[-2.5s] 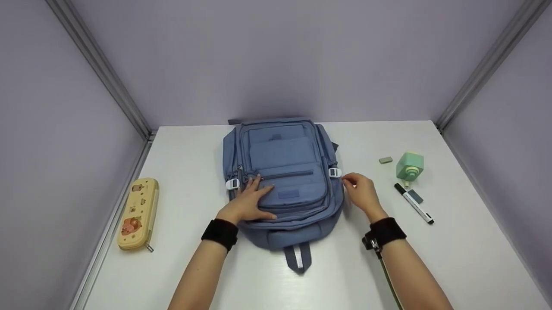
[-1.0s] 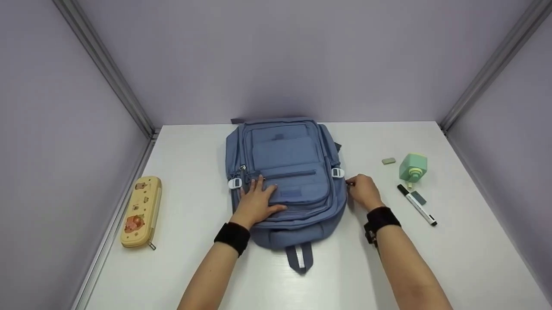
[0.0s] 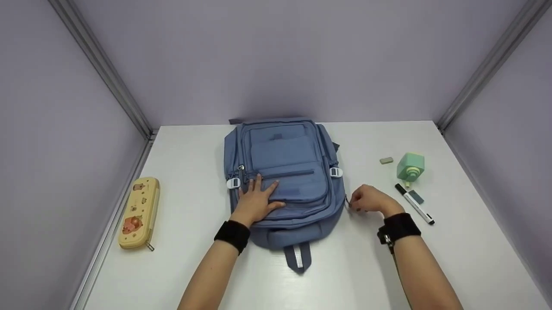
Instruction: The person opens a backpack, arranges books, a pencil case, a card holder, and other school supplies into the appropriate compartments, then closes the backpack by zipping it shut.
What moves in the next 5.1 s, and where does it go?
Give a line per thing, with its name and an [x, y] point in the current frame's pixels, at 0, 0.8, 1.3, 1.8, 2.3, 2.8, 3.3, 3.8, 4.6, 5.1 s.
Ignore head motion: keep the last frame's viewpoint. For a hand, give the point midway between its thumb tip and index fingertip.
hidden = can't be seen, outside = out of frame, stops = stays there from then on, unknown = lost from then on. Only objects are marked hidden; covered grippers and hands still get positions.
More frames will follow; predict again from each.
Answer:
right hand: [352, 205] [348, 206] [338, 220] [321, 230] [307, 233] [310, 230] [309, 223] [305, 224] [300, 209] [296, 200]

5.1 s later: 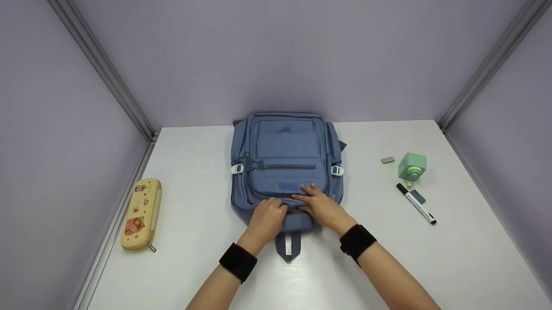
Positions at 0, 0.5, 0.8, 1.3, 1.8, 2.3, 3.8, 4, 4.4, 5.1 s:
blue backpack: [287, 172] [287, 172] [288, 173] [287, 173] [287, 173] [289, 174] [295, 178] stops
left hand: [282, 209] [284, 216] [270, 215] [256, 215] [234, 203] [230, 201] [250, 212] [248, 208] [245, 200] [237, 184]
right hand: [297, 201] [299, 204] [300, 205] [301, 207] [303, 207] [306, 209] [280, 214] [281, 214] [282, 214] [283, 218]

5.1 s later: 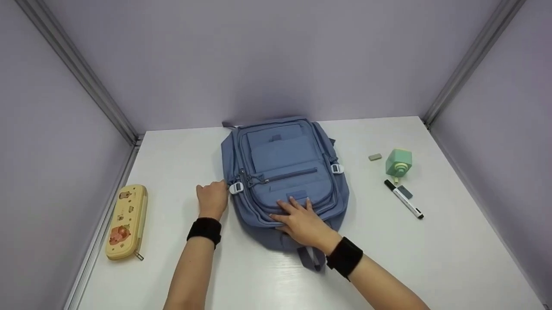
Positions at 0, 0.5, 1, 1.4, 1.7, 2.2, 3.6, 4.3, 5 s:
left hand: [226, 187] [223, 180] [242, 167] [241, 171] [242, 171] [238, 174] [243, 199] [247, 216] [277, 225]
right hand: [274, 220] [272, 223] [296, 202] [305, 203] [303, 207] [296, 206] [294, 205] unknown

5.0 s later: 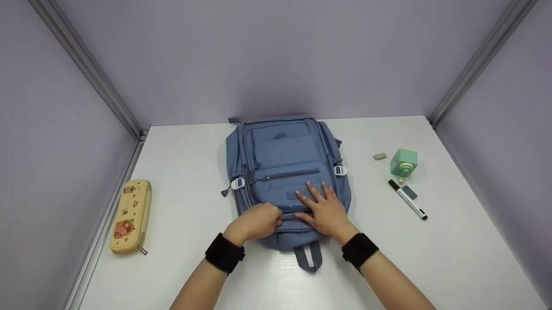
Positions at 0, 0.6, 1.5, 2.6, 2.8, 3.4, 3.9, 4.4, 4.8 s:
blue backpack: [289, 181] [289, 181] [289, 181] [289, 181] [288, 180] [288, 181] [288, 180] [285, 181] [273, 179]
left hand: [280, 222] [281, 210] [278, 207] [275, 209] [275, 209] [275, 209] [275, 209] [286, 206] [297, 205]
right hand: [297, 202] [296, 205] [283, 217] [302, 217] [312, 216] [331, 214] [339, 202] [330, 206] [311, 214]

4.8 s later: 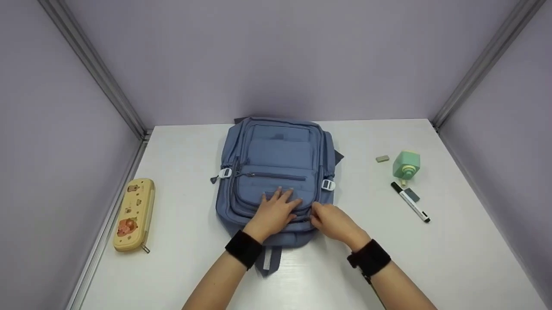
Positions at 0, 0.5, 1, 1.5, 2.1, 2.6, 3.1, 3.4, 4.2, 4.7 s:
left hand: [299, 205] [297, 204] [292, 204] [292, 197] [293, 195] [293, 199] [292, 200] unknown
right hand: [313, 215] [311, 218] [321, 212] [328, 199] [331, 190] [332, 190] [333, 173] [330, 168] [321, 166] [292, 198]

